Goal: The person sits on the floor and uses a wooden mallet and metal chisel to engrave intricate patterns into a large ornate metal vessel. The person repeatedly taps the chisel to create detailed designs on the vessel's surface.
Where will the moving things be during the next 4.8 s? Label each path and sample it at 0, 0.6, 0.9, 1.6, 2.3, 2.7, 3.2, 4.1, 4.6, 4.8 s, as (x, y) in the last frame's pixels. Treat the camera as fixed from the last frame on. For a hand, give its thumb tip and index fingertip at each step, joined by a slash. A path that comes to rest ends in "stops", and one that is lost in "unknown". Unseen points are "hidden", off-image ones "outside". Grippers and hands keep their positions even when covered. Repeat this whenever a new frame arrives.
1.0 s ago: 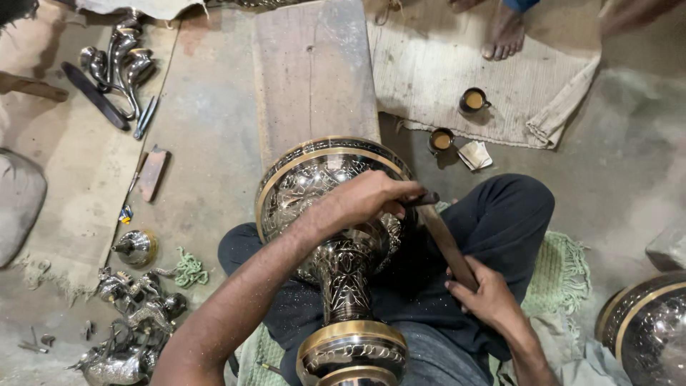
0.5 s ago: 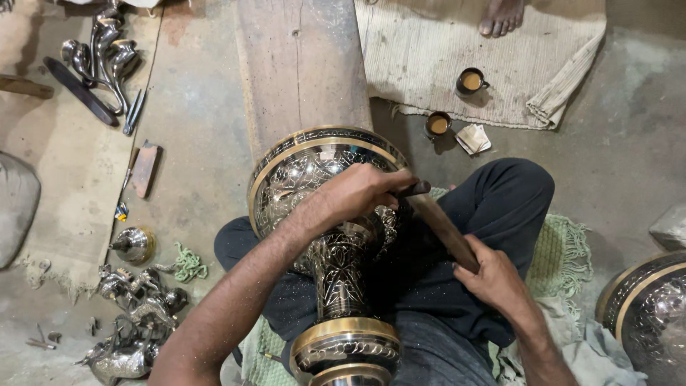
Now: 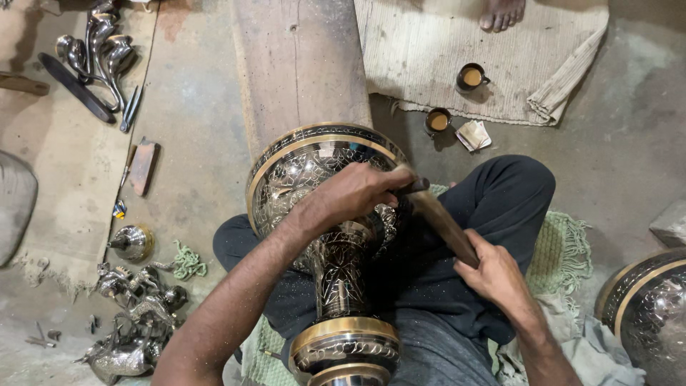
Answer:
wooden stick mallet: (441, 222) (513, 203) (489, 204) (518, 206) (437, 216) (461, 201) (505, 202) (445, 205) (553, 195) (459, 206)
right hand: (459, 259)/(461, 235) (469, 241)/(476, 230) (466, 239)/(475, 228) (473, 235)/(480, 230) (451, 251)/(458, 232) (467, 234)/(475, 228) (471, 224)/(483, 217) (460, 243)/(470, 225) (473, 227)/(489, 218) (469, 243)/(477, 229)

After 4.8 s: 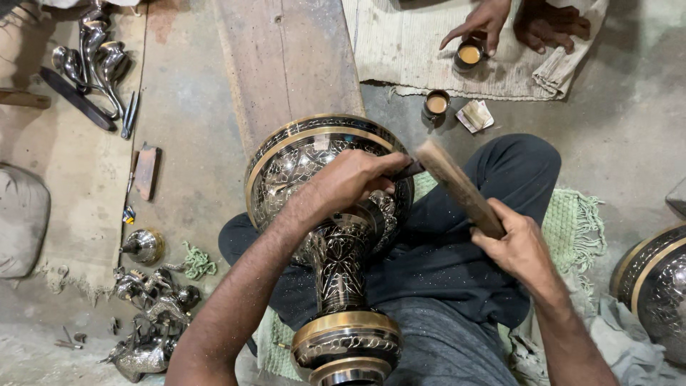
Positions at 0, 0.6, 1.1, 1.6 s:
wooden stick mallet: (462, 191) (446, 199) (469, 184) (484, 182)
dark metal chisel: (404, 170) (404, 172) (402, 170) (358, 144)
left hand: (391, 182)/(408, 159) (390, 183)/(410, 166) (389, 181)/(411, 162) (359, 163)/(376, 142)
right hand: (474, 229)/(481, 213) (454, 241)/(464, 223) (475, 227)/(482, 215) (467, 220)/(476, 213)

